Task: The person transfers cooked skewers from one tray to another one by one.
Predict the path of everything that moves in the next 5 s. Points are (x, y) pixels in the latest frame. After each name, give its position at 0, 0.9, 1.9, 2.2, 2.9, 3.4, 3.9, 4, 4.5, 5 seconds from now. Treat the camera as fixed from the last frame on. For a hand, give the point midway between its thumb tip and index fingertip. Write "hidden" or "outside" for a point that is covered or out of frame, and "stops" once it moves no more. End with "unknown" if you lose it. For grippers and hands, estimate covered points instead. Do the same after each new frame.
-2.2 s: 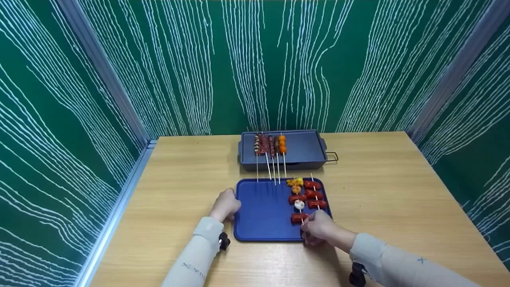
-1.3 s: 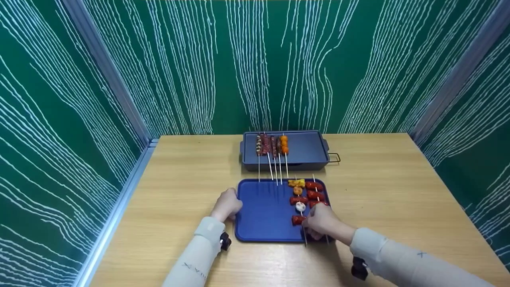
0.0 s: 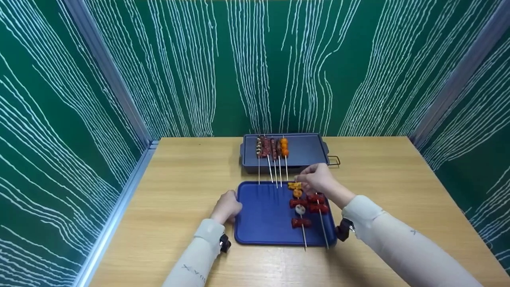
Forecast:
skewer of three orange balls: (285, 153) (285, 153) (285, 153) (285, 153) (286, 153) (286, 152) (290, 149) (291, 148) (295, 148) (298, 148)
right hand: (307, 177) (303, 171) (299, 168) (296, 169) (295, 170) (297, 168) (299, 166) (299, 166) (303, 167) (307, 169)

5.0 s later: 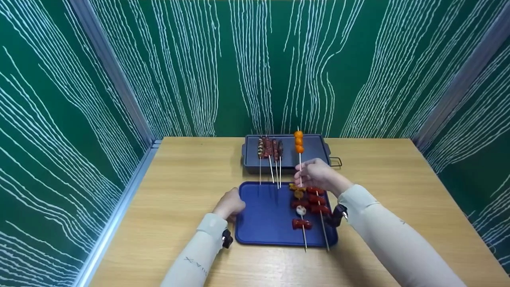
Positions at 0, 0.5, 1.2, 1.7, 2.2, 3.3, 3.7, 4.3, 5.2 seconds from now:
skewer of three orange balls: (300, 149) (303, 153) (302, 161) (302, 169) (299, 179) (290, 199) (287, 204) stops
right hand: (308, 170) (311, 175) (311, 185) (310, 193) (309, 205) (301, 225) (297, 229) (297, 227) (300, 225)

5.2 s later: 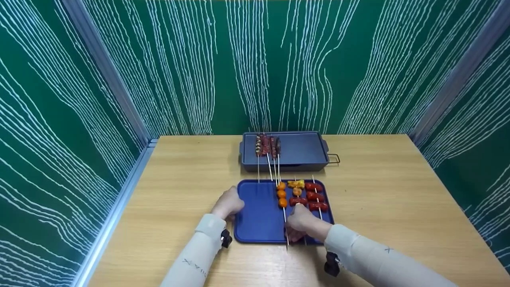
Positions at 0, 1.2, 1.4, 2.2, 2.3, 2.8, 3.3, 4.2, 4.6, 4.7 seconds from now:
right hand: (299, 222) (301, 202) (298, 196) (293, 170) (293, 168) (289, 167) (287, 165) (288, 167) stops

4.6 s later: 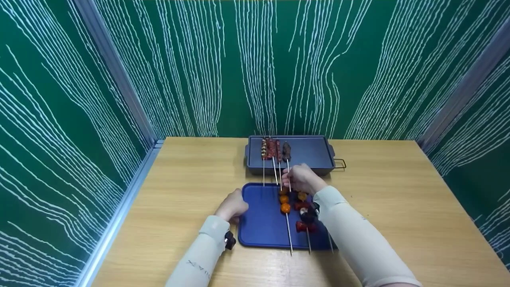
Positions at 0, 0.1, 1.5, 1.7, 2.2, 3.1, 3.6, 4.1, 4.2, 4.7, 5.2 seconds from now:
dark brown meat skewer: (287, 156) (288, 155) (293, 150) (294, 150) (296, 154) (300, 163) (299, 173) (298, 182) (297, 185) (292, 193) (283, 199)
right hand: (295, 172) (295, 172) (301, 171) (301, 172) (304, 176) (308, 187) (308, 197) (307, 207) (307, 209) (303, 217) (293, 222)

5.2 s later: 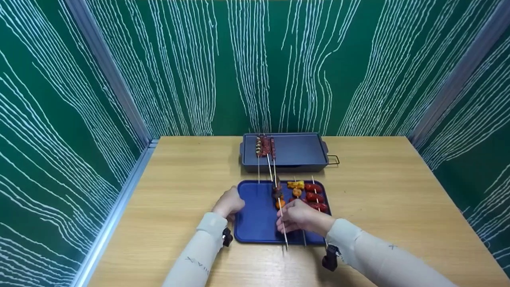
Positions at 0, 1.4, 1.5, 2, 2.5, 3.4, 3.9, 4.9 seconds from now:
right hand: (288, 217) (281, 222) (281, 222) (283, 225) (285, 216) (284, 181) (285, 174) (283, 171)

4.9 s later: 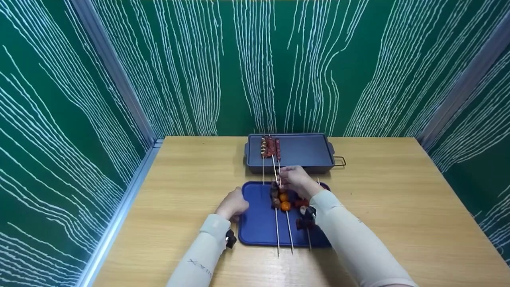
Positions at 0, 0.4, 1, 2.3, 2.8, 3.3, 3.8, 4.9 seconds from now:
thin red meat skewer: (279, 157) (279, 156) (283, 152) (286, 158) (282, 168) (277, 182) (273, 194) (268, 203)
right hand: (288, 172) (289, 171) (292, 168) (296, 178) (292, 193) (287, 208) (284, 220) (277, 226)

